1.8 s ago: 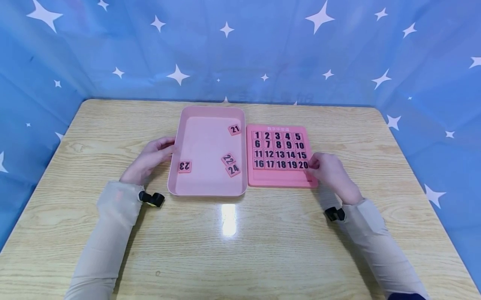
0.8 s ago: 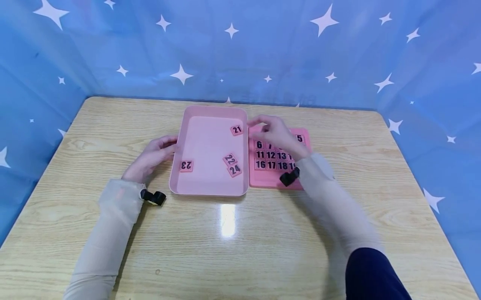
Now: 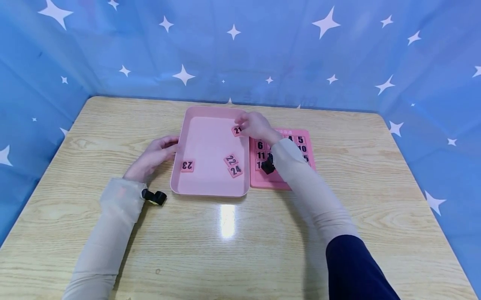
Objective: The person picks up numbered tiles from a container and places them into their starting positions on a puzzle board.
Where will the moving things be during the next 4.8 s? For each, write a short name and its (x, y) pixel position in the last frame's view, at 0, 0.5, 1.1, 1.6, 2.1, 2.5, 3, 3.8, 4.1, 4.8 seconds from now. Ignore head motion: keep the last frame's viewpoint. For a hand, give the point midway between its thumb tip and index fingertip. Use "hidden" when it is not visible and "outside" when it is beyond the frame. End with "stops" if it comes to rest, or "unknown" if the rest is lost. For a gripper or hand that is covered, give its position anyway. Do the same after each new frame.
pink number tile 21: (238, 131) (238, 131) (236, 128) (249, 128) (268, 152) (265, 174) stops
right hand: (244, 129) (243, 131) (239, 130) (254, 128) (274, 155) (272, 176) (269, 178) (260, 168) (242, 159) (237, 166)

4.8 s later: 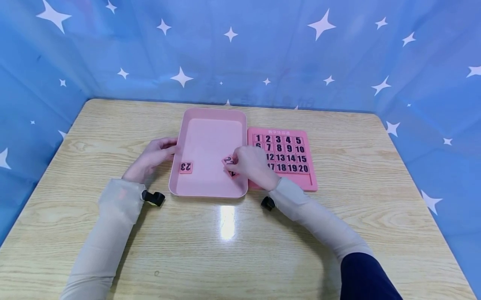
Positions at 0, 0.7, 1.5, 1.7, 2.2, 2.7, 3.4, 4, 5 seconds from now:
pink number tile 22: (228, 161) (230, 158) (267, 161) (273, 169) (274, 178) stops
right hand: (235, 167) (238, 163) (274, 163) (279, 171) (281, 181) (279, 178) (255, 160) (206, 163) (194, 167)

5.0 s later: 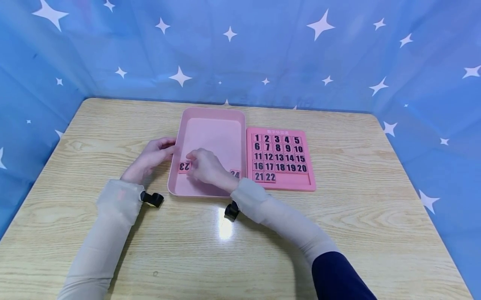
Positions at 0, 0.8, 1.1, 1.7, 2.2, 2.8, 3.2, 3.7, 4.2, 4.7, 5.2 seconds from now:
pink number tile 23: (184, 167) (185, 167) (186, 170) (219, 157) (263, 159) (273, 172) stops
right hand: (193, 166) (193, 169) (195, 171) (225, 161) (270, 162) (280, 176) (278, 176) (276, 176) (276, 180) (281, 172) (277, 174)

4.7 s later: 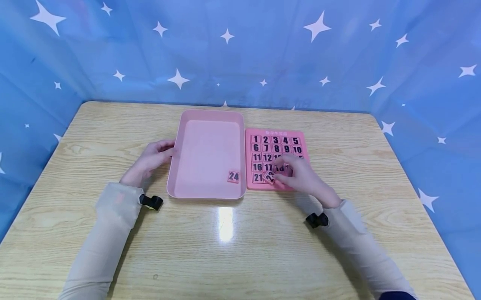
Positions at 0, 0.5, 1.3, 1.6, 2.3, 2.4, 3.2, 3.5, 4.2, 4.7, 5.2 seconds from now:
pink number tile 23: (271, 177) (270, 176) (271, 177) (277, 178) stops
right hand: (280, 172) (276, 175) (277, 177) (285, 179) (291, 182) (291, 181) (277, 167) (248, 168) (237, 178) (239, 179) (240, 172)

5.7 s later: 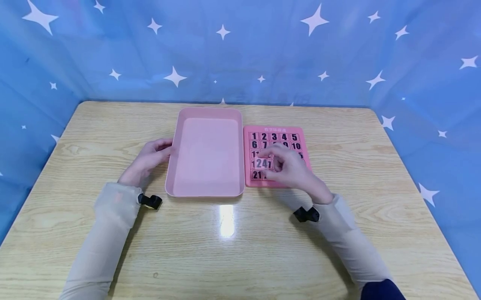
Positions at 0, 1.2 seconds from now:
pink number tile 24: (262, 163) (294, 175)
right hand: (268, 165) (300, 177)

